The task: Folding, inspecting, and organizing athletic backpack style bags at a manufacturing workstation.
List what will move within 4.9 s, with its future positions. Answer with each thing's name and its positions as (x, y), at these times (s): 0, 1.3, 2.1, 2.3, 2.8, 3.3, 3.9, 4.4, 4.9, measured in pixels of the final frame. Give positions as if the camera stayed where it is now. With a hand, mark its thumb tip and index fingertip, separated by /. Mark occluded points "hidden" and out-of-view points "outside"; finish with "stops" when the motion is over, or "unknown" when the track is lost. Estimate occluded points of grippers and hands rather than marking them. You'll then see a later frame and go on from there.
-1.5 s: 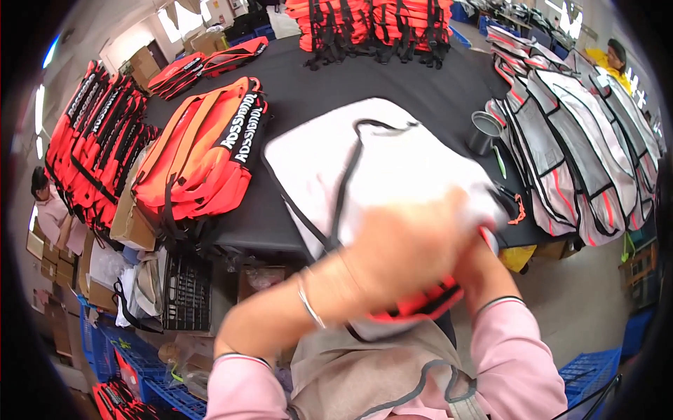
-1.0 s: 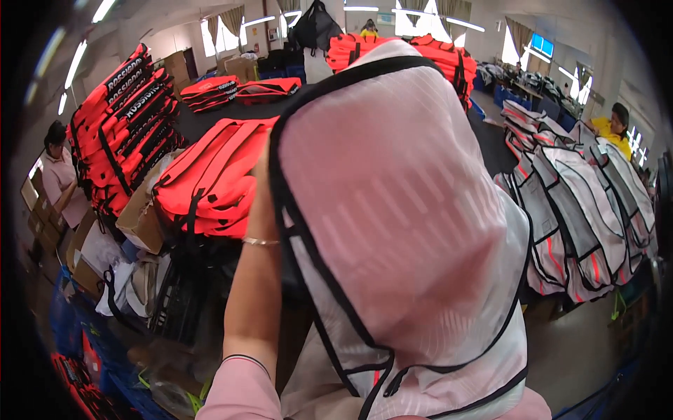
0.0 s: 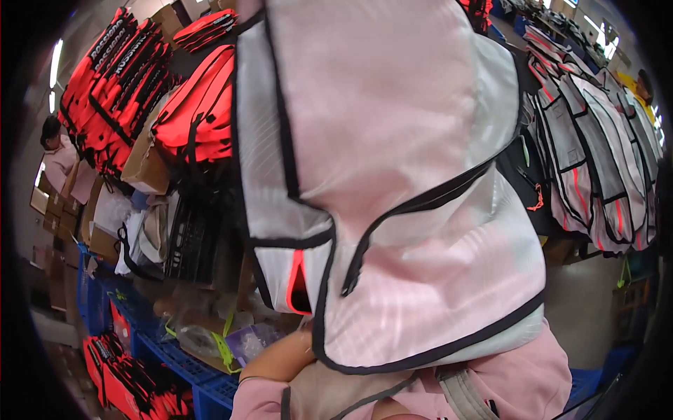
neon orange Rossignol backpack with white lining: (387, 178) (263, 249) (269, 289) (264, 308) (313, 304) (300, 235) (315, 250) (330, 264) (313, 261)
left hand: (406, 323)/(415, 312) (312, 284)/(304, 257) (241, 228)/(229, 244) (200, 247)/(196, 245) (210, 307)/(227, 311) (255, 245)/(227, 246) (226, 241)/(206, 215) (250, 240)/(261, 250) (246, 271)/(227, 252)
right hand: (329, 181)/(316, 172) (303, 262)/(293, 260) (292, 338)/(287, 332) (342, 354)/(342, 348) (412, 294)/(410, 282) (368, 253)/(363, 245) (433, 211)/(425, 203) (440, 190)/(422, 197) (456, 191)/(442, 188)

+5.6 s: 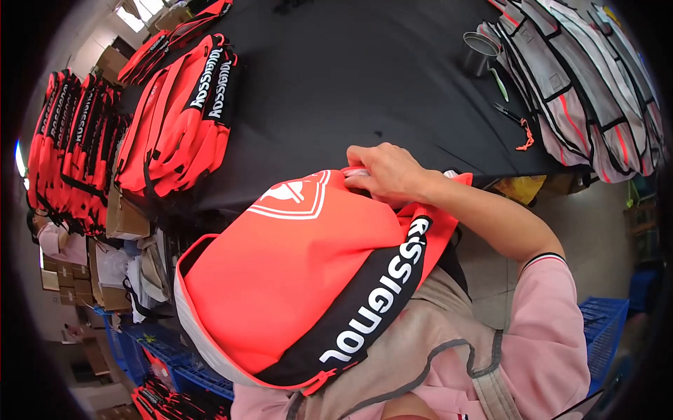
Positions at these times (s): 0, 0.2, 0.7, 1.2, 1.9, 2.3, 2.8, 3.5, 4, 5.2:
neon orange Rossignol backpack with white lining: (310, 273) (304, 266) (315, 244) (364, 249) (350, 239) (344, 236) (339, 198) (356, 245) (330, 234) (257, 268)
left hand: (220, 261)/(197, 244) (198, 263)/(173, 248) (198, 301)/(193, 283) (247, 299)/(245, 290) (183, 273)/(173, 249) (378, 142)/(369, 122) (321, 62)/(315, 66) unknown
right hand: (347, 180)/(361, 168) (355, 164)/(362, 153) (383, 122)/(391, 116) (411, 116)/(419, 117) (397, 94)/(396, 91) (393, 124)/(404, 121) (405, 93)/(392, 84) unknown

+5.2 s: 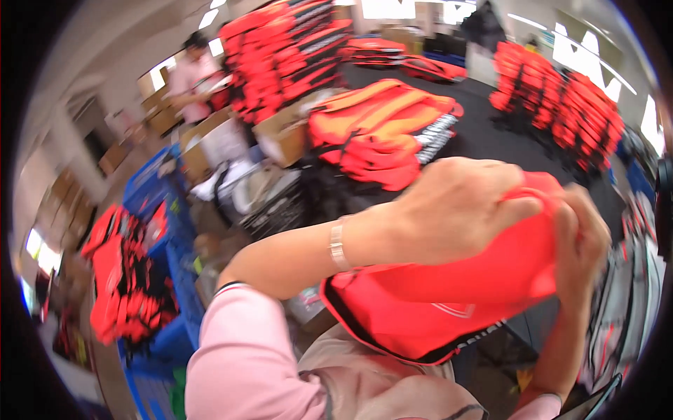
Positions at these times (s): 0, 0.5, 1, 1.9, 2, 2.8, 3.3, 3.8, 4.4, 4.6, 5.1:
neon orange Rossignol backpack with white lining: (452, 278) (418, 285) (431, 256) (473, 239) (489, 231) (537, 267) (508, 254) (528, 255) (500, 252) (495, 253) (490, 249)
left hand: (531, 214)/(503, 201) (542, 202)/(506, 165) (498, 169)/(466, 132) (428, 93)/(417, 97) (469, 103)/(464, 98) (542, 263)/(542, 242) (518, 217)/(519, 188) (535, 208)/(505, 200) (551, 199)/(556, 173) (528, 212)/(523, 195) (525, 188)/(535, 179)

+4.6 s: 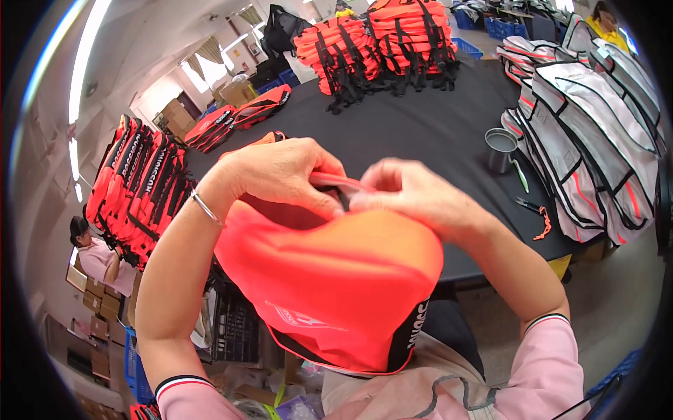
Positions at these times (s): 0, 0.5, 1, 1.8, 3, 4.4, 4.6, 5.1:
neon orange Rossignol backpack with white lining: (336, 275) (338, 269) (340, 270) (352, 273) (333, 273) (347, 271) (354, 277) (393, 240)
left hand: (338, 214)/(333, 193) (335, 182)/(337, 166) (344, 193)/(349, 177) (342, 209)/(345, 212) (272, 214)/(274, 205) (282, 220)/(284, 217) (288, 222)/(289, 216) (251, 231)/(252, 220)
right hand: (350, 199)/(360, 196) (385, 205)/(397, 203) (396, 182)/(401, 185) (344, 169)/(371, 177) (309, 189)/(318, 185) (315, 188)/(312, 171) (279, 180)/(316, 177) (376, 61)/(371, 53)

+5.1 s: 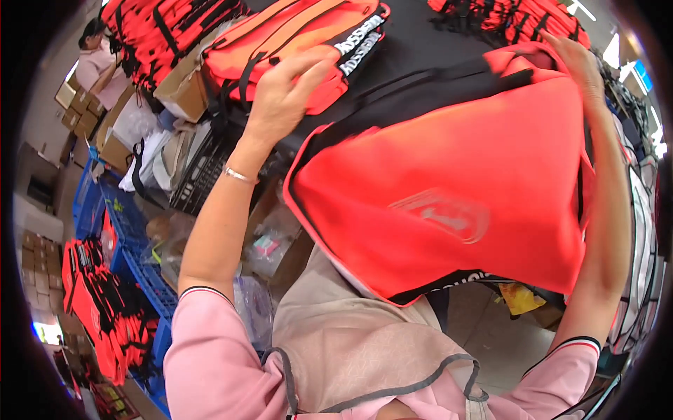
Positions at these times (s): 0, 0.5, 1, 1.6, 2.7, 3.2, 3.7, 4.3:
neon orange Rossignol backpack with white lining: (442, 178) (428, 199) (447, 213) (454, 182) (490, 147) (547, 143) (439, 180) (435, 172)
left hand: (326, 76)/(328, 65) (308, 170)/(315, 153) (384, 308)/(395, 246) (440, 172)/(451, 163) (371, 106)/(360, 88) unknown
right hand: (547, 37)/(543, 27) (373, 280)/(390, 265) (434, 327)/(436, 270) (484, 211)/(491, 197) (619, 108)/(629, 83) unknown

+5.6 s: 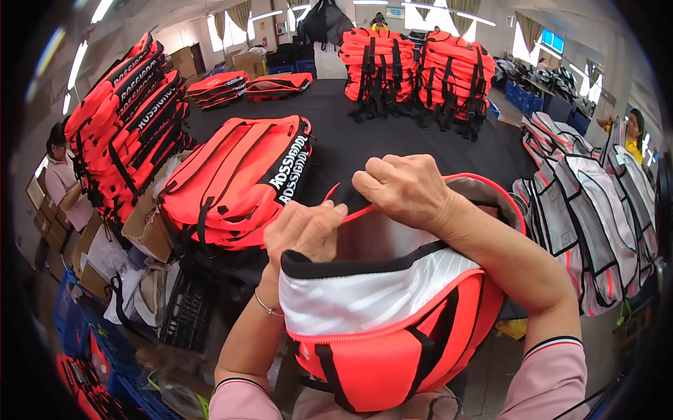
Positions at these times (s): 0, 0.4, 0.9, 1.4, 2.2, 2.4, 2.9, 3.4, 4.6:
neon orange Rossignol backpack with white lining: (389, 294) (380, 278) (372, 273) (366, 299) (375, 298) (391, 285) (422, 284) (465, 287) (453, 306)
left hand: (329, 214)/(343, 207) (268, 202)/(268, 197) (251, 194)/(256, 191) (286, 232)/(286, 233) (426, 193)/(433, 187) (431, 206)/(441, 195) (445, 214)/(456, 208) (498, 208)/(480, 226) (481, 285)/(470, 263)
right hand: (371, 186)/(372, 187) (456, 190)/(451, 186) (456, 192)/(457, 189) (439, 214)/(444, 209) (439, 226)/(442, 223) (451, 218)/(452, 209) (469, 231)/(476, 216) (501, 230)/(485, 230) (470, 211)/(460, 214)

